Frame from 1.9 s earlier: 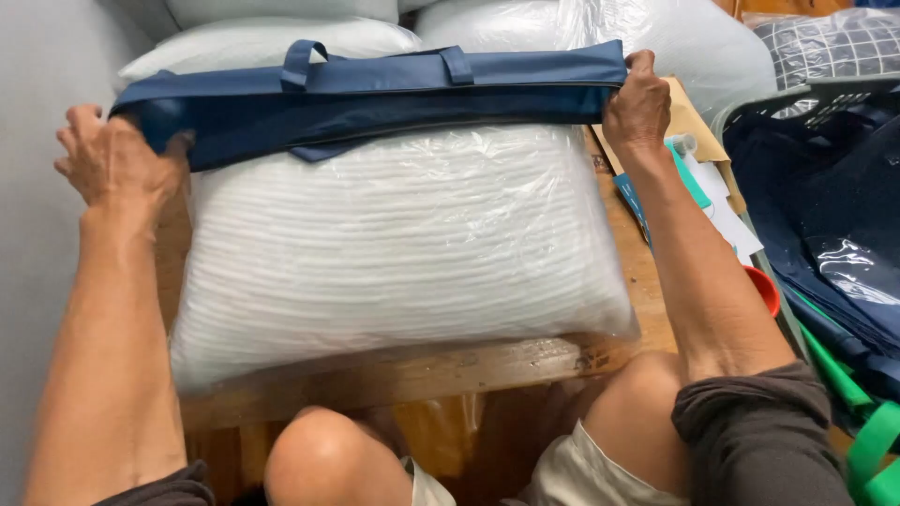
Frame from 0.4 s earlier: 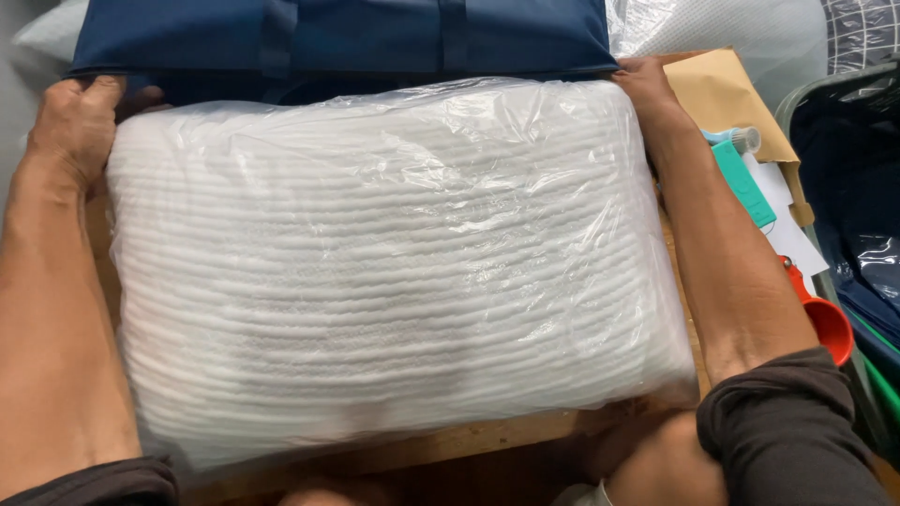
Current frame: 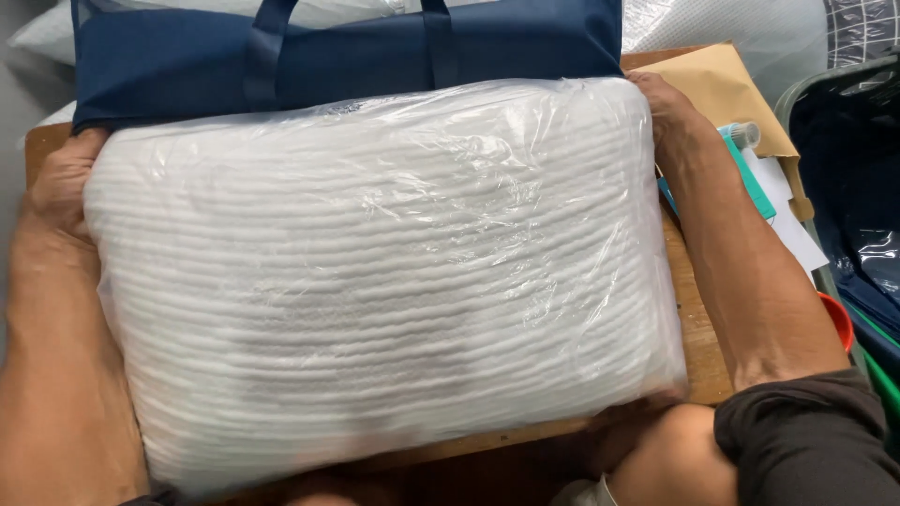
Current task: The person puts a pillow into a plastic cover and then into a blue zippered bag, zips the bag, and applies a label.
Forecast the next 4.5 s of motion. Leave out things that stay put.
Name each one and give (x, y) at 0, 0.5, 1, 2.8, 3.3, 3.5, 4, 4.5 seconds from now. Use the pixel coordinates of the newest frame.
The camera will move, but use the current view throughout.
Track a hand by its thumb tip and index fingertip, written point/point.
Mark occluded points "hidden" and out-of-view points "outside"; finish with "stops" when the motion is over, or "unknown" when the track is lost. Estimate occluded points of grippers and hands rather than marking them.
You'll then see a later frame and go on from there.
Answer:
blue zippered carry bag: (352, 53) (352, 66) (346, 65) (356, 95) (355, 99) (365, 117) (357, 136) (356, 143)
left hand: (127, 121)/(144, 105) (120, 120)/(122, 150) (119, 136)/(139, 170) unknown
right hand: (601, 88)/(606, 78) (632, 91)/(631, 68) (655, 75)/(641, 56) (665, 133)/(649, 125) (693, 106)/(678, 106) (701, 152)/(699, 150) (685, 185)/(677, 184) (699, 197)/(671, 167)

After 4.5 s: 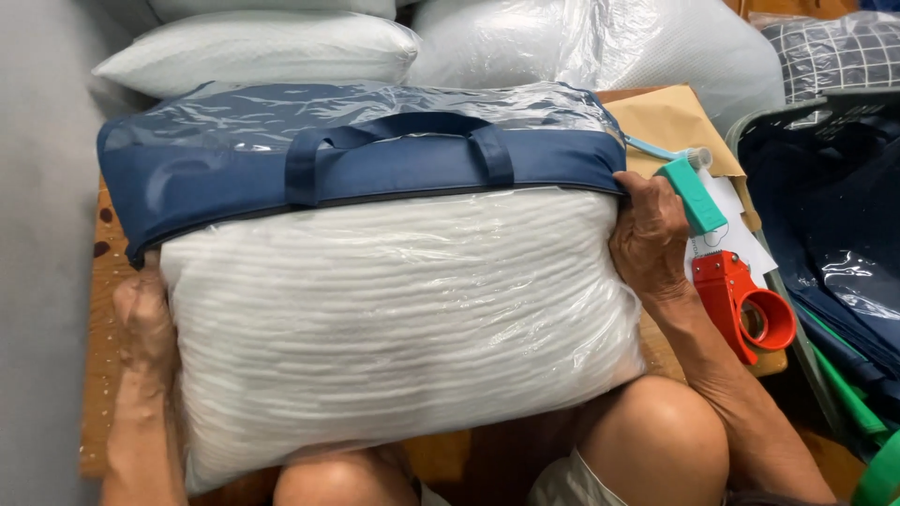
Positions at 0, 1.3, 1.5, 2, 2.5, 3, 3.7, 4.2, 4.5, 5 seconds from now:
blue zippered carry bag: (373, 148) (410, 149) (412, 149) (391, 128) (350, 143) (347, 143) (368, 140) (373, 130) (373, 125) (380, 134)
white ribbed pillow in plastic cover: (397, 302) (397, 302) (397, 302) (397, 293) (395, 283) (407, 284) (409, 276) (406, 269) stops
left hand: (154, 253)/(152, 308) (181, 222)/(149, 214) (172, 219)/(156, 223) (156, 225)/(162, 235) (182, 302)/(191, 306) (209, 310)/(185, 293) (518, 362)/(587, 321) (500, 367)/(552, 300) (506, 362)/(552, 304) (492, 345)/(535, 279)
right hand: (646, 199)/(621, 173) (624, 243)/(618, 239) (615, 237)/(611, 222) (284, 391)/(255, 306) (276, 305)/(265, 237) (597, 147)/(578, 131) (600, 150)/(601, 144) (597, 159)/(597, 158) (610, 158)/(606, 147) (590, 221)/(579, 199)

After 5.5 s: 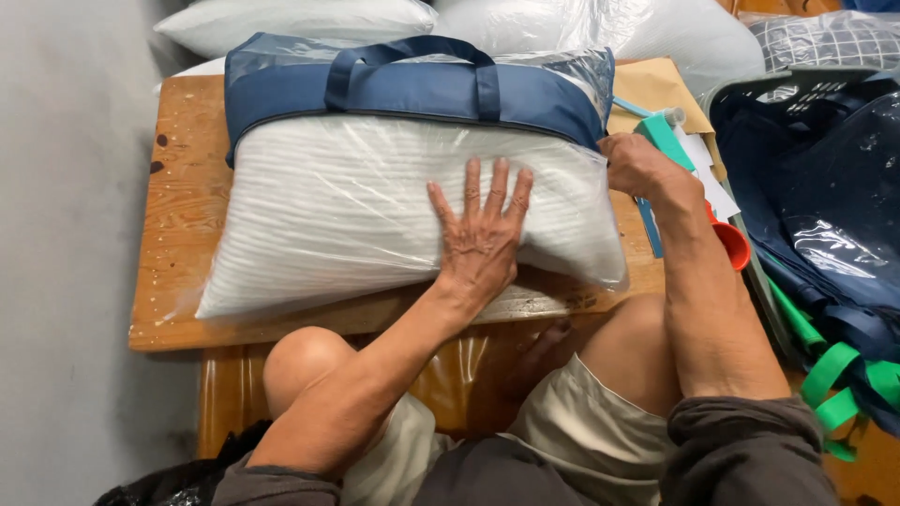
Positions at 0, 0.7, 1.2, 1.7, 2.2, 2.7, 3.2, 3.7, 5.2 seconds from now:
blue zippered carry bag: (415, 84) (409, 88) (407, 88) (419, 85) (415, 78) (394, 67) (394, 91) (395, 85) (408, 54)
white ribbed pillow in plastic cover: (415, 194) (429, 197) (436, 195) (426, 193) (422, 188) (432, 158) (419, 183) (429, 180) (419, 157)
left hand: (498, 246)/(528, 175) (297, 154)/(283, 117) (288, 138)/(295, 143) (217, 174)/(203, 166) (240, 161)/(234, 152) (247, 191)/(240, 176) (237, 220)/(234, 205) (524, 218)/(492, 124) (504, 181)/(540, 134)
right hand: (600, 182)/(605, 174) (368, 313)/(338, 208) (338, 274)/(309, 217) (369, 285)/(316, 227) (353, 238)/(303, 228) (386, 173)/(336, 140) (377, 305)/(312, 218) (600, 134)/(595, 126) (564, 123)/(579, 106)

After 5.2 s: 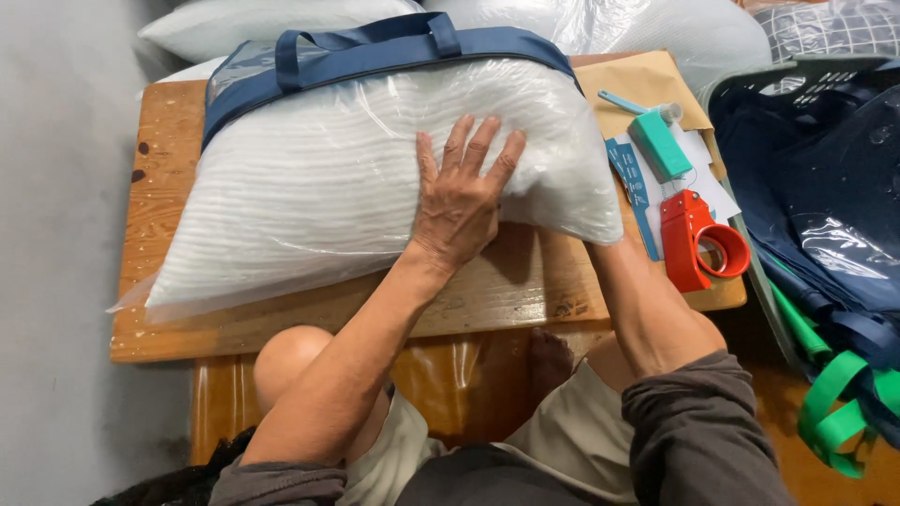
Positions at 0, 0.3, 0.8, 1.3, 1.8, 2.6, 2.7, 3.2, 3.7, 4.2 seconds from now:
blue zippered carry bag: (387, 53) (397, 60) (397, 76) (428, 93) (411, 92) (399, 98) (400, 97) (389, 88) (358, 97) (396, 90)
white ribbed pillow in plastic cover: (394, 162) (398, 167) (402, 179) (402, 171) (396, 176) (396, 191) (398, 190) (407, 162) (372, 174) (392, 170)
left hand: (483, 185)/(518, 136) (478, 201)/(521, 123) (540, 252)/(576, 174) (543, 249)/(556, 180) (283, 117)/(245, 99) (227, 169)/(226, 178) (223, 170)/(222, 172) (231, 187)/(224, 188) (252, 132)/(218, 128) (559, 278)/(601, 194)
right hand: (551, 121)/(566, 103) (568, 131)/(591, 112) (590, 153)/(582, 152) (600, 192)/(608, 204) (452, 261)/(453, 188) (263, 270)/(213, 263) (278, 267)/(223, 253) (306, 231)/(244, 172) (409, 126)/(402, 110) (606, 155)/(599, 142)

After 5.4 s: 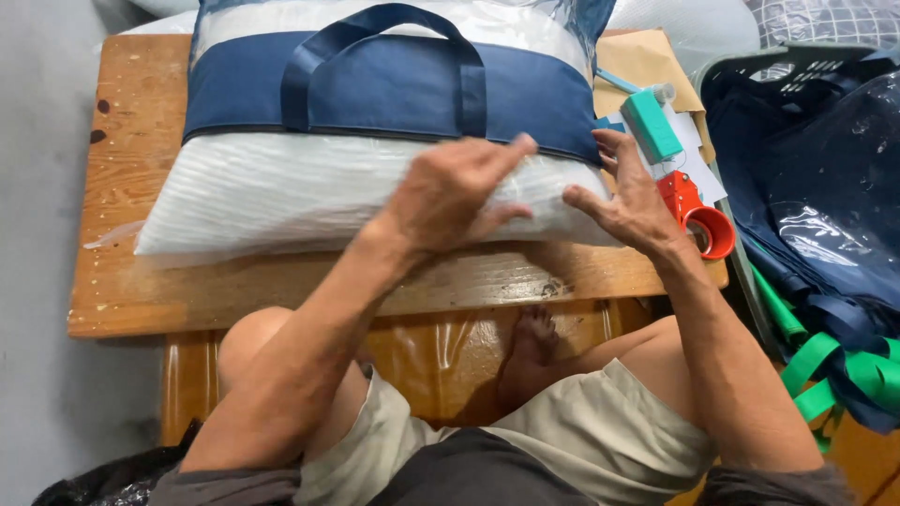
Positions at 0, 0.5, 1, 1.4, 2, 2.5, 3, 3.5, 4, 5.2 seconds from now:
blue zippered carry bag: (394, 70) (388, 73) (379, 60) (387, 68) (380, 63) (363, 71) (378, 67) (388, 68) (395, 62) (393, 29)
white ribbed pillow in plastic cover: (387, 143) (389, 147) (389, 133) (393, 142) (398, 130) (379, 143) (383, 140) (388, 139) (383, 131) (385, 92)
left hand: (528, 210)/(529, 142) (190, 154)/(168, 135) (178, 165)/(185, 148) (201, 180)/(192, 174) (197, 198)/(190, 187) (220, 96)/(179, 82) (529, 237)/(577, 157) (536, 153)/(561, 131) (527, 179)/(551, 130) (426, 146)/(448, 53)
right hand: (564, 188)/(594, 129) (540, 189)/(588, 121) (521, 136)/(573, 58) (268, 248)/(201, 220) (268, 186)/(219, 167) (572, 83)/(574, 61) (600, 121)/(590, 116) (617, 129)/(609, 122) (619, 146)/(617, 139) (431, 199)/(433, 212)

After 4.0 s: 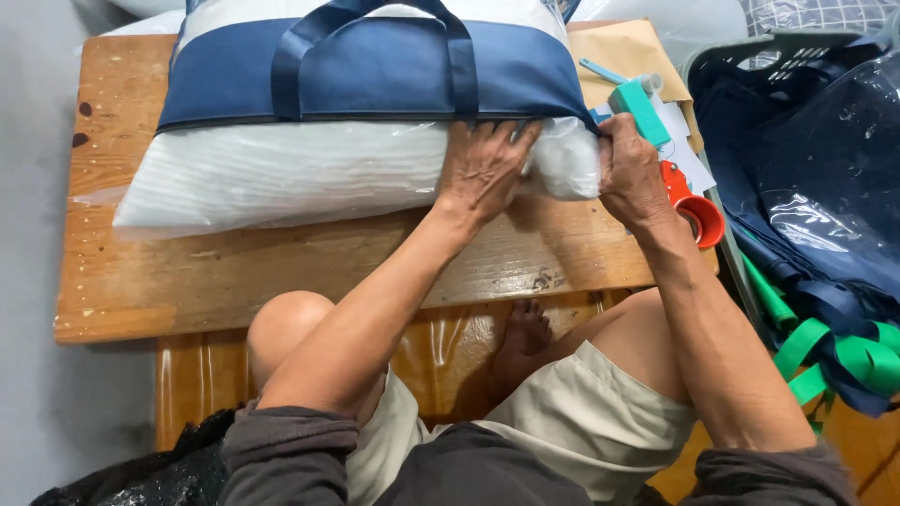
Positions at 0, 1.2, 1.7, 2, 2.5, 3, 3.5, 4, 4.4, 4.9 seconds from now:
blue zippered carry bag: (377, 59) (373, 25) (384, 17) (383, 11) (374, 14) (381, 21) (384, 18) stops
white ribbed pillow in plastic cover: (368, 129) (367, 90) (379, 81) (384, 75) (376, 77) (384, 90) (386, 86) stops
left hand: (515, 175)/(537, 125) (410, 144)/(428, 48) (399, 101)/(442, 38) (398, 100)/(441, 38) (395, 90)/(436, 40) (399, 110)/(445, 71) (399, 113)/(444, 68) (403, 127)/(445, 69) (409, 125)/(445, 60) (402, 121)/(446, 63)
right hand: (605, 139)/(603, 132) (417, 197)/(419, 210) (427, 158)/(423, 151) (410, 155)/(412, 153) (465, 217)/(464, 231) (413, 189)/(416, 189) (414, 199)/(453, 161) (416, 189)/(427, 191) (433, 185)/(449, 158) (453, 208)/(458, 189)

